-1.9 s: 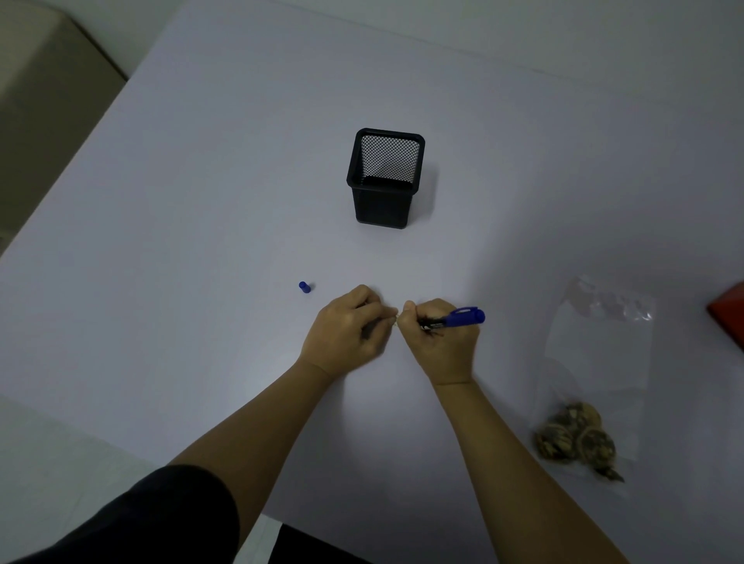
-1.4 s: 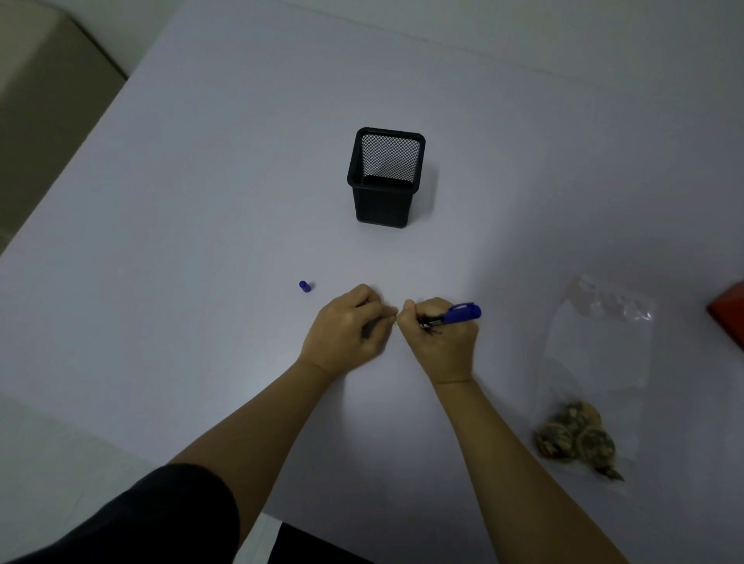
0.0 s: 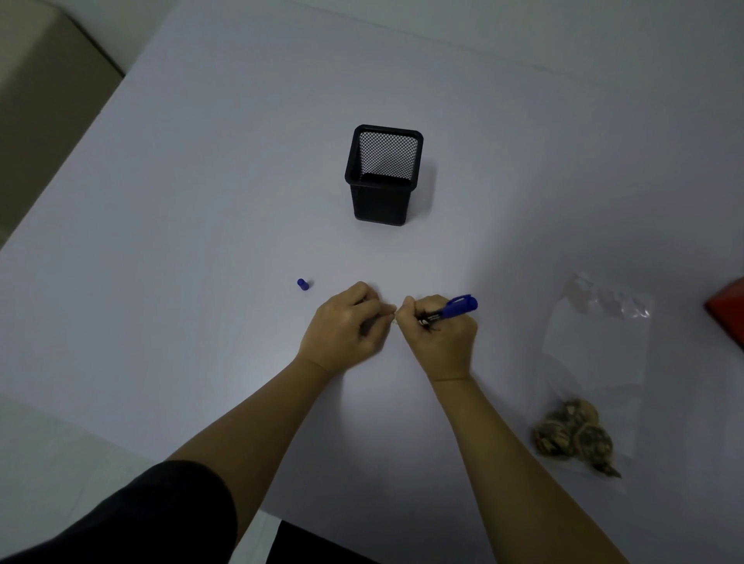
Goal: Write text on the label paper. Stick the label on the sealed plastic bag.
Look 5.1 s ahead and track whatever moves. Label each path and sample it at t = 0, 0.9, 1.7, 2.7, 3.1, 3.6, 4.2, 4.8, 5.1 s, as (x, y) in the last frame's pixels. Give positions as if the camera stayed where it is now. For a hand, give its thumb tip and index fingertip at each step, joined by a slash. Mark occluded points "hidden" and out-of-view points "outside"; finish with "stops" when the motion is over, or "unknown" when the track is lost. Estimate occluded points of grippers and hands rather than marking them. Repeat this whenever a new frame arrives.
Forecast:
blue marker pen: (439, 313) (538, 330) (509, 316) (483, 291) (458, 275) (430, 120) (404, 153) stops
small blue pen cap: (302, 284) (302, 284) hidden (392, 285) (368, 286) (374, 153) hidden hidden hidden
left hand: (389, 311)/(391, 306) (386, 312)/(387, 311) (306, 285)/(314, 278) (376, 269)/(393, 269) (361, 266)/(377, 271) (338, 156)/(333, 137) (328, 169)/(322, 145) (388, 326)/(385, 314) (387, 320)/(384, 315)
right hand: (412, 298)/(415, 320) (511, 296)/(487, 318) (493, 287)/(481, 302) (464, 272)/(458, 277) (429, 259)/(427, 256) (473, 82)/(473, 88) (431, 140)/(456, 122) (415, 330)/(419, 317) (416, 329)/(418, 315)

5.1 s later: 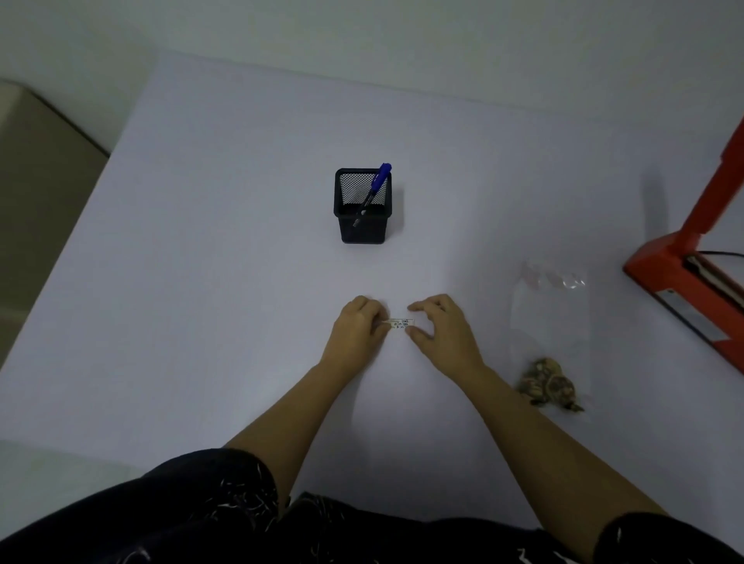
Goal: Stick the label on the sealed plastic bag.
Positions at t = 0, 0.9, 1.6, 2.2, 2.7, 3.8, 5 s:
small white sticker label: (398, 323) (543, 283) (553, 300) (524, 281) hidden (547, 315) (557, 311)
white label backing paper: hidden hidden hidden (439, 225) (331, 263) (372, 305) (372, 305)
left hand: (384, 323)/(381, 320) (477, 264)/(491, 261) (492, 294)/(547, 304) (469, 276)/(487, 288) (318, 288)/(326, 293) (536, 333)/(560, 330) (547, 302)/(540, 288)
right hand: (409, 326)/(408, 315) (567, 276)/(578, 297) (558, 291)/(539, 301) (539, 269)/(520, 271) (432, 281)/(428, 286) (567, 342)/(564, 331) (570, 313)/(573, 318)

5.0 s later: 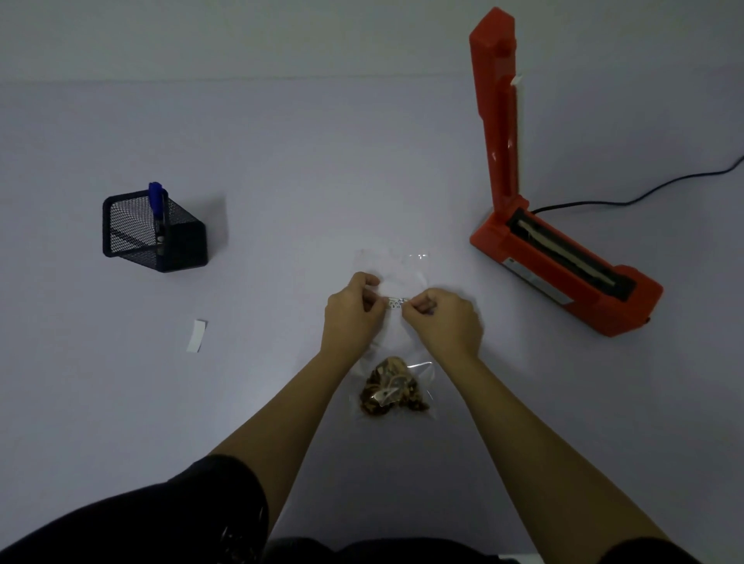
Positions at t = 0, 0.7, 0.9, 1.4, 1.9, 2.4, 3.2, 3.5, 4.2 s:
left hand: (382, 297)/(376, 281) (383, 296)/(377, 279) (380, 298)/(370, 285) (370, 326)/(380, 302) (368, 324)/(369, 290) (371, 324)/(383, 296) (368, 324)/(373, 291) (366, 323)/(364, 290) (363, 321)/(370, 292)
right hand: (407, 303)/(412, 308) (406, 302)/(411, 304) (409, 310)/(416, 302) (415, 324)/(402, 298) (411, 322)/(412, 290) (411, 322)/(410, 293) (411, 321)/(406, 292) (410, 322)/(413, 290) (410, 320)/(420, 285)

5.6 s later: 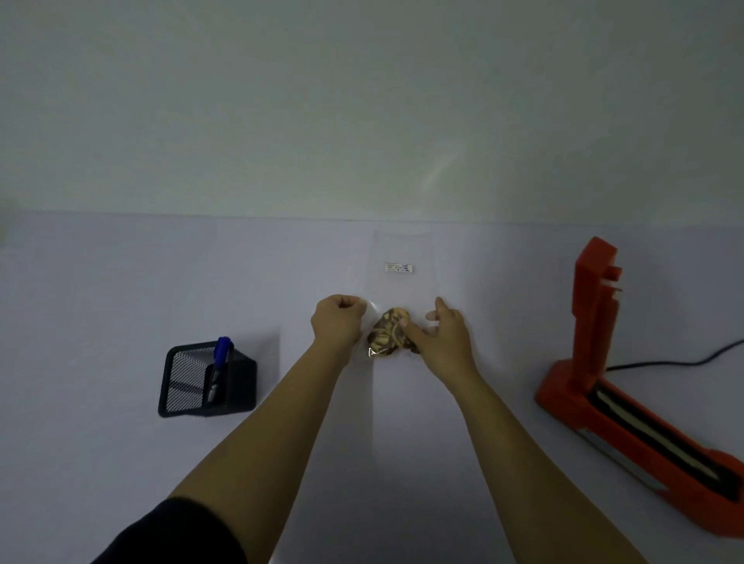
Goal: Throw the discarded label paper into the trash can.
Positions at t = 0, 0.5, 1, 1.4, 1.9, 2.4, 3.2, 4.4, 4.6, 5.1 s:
blue marker pen: (217, 370) (217, 370) (238, 345) (255, 324) (346, 200) (341, 207) stops
white label backing paper: (235, 502) (235, 502) (235, 502) (235, 502) hidden hidden hidden (247, 510) (228, 541) outside
black mesh pen holder: (207, 379) (207, 379) (207, 379) (251, 339) (337, 217) stops
left hand: (359, 302)/(363, 305) (364, 291)/(359, 292) (251, 348)/(210, 310) (283, 340)/(232, 295) (363, 224)/(325, 188) (339, 284)/(296, 253) (250, 483)/(250, 464) (228, 497)/(232, 509) (202, 551)/(200, 558) outside
right hand: (402, 316)/(436, 295) (406, 305)/(441, 287) (366, 408)/(393, 379) (366, 423)/(395, 379) (366, 423)/(396, 377) (366, 424)/(395, 377) (364, 425)/(394, 377) (364, 426)/(394, 377) (362, 424)/(394, 378) outside

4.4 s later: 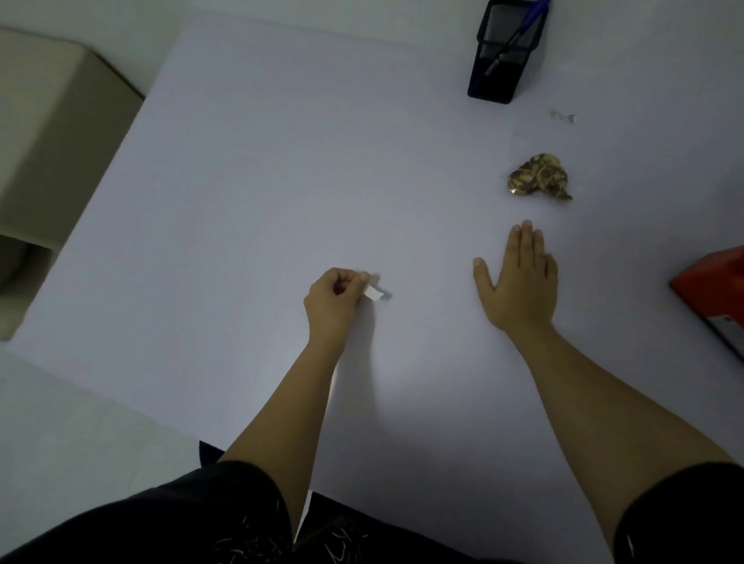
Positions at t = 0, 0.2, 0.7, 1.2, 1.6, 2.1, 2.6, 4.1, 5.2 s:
white label backing paper: (373, 292) (363, 303) (134, 481) (74, 556) (199, 483) (243, 456) hidden hidden hidden
red heat sealer: (715, 297) (715, 297) hidden hidden hidden hidden hidden outside outside
left hand: (362, 276)/(363, 286) (345, 298)/(344, 302) (134, 465)/(128, 476) (88, 552)/(85, 558) (201, 486)/(203, 484) (244, 453)/(245, 456) (152, 497)/(163, 497) (720, 241)/(704, 205) outside
right hand: (482, 263)/(521, 230) (479, 261)/(521, 231) (239, 403)/(271, 348) (150, 501)/(167, 462) (248, 436)/(258, 414) (288, 420)/(288, 410) (181, 464)/(201, 434) outside outside

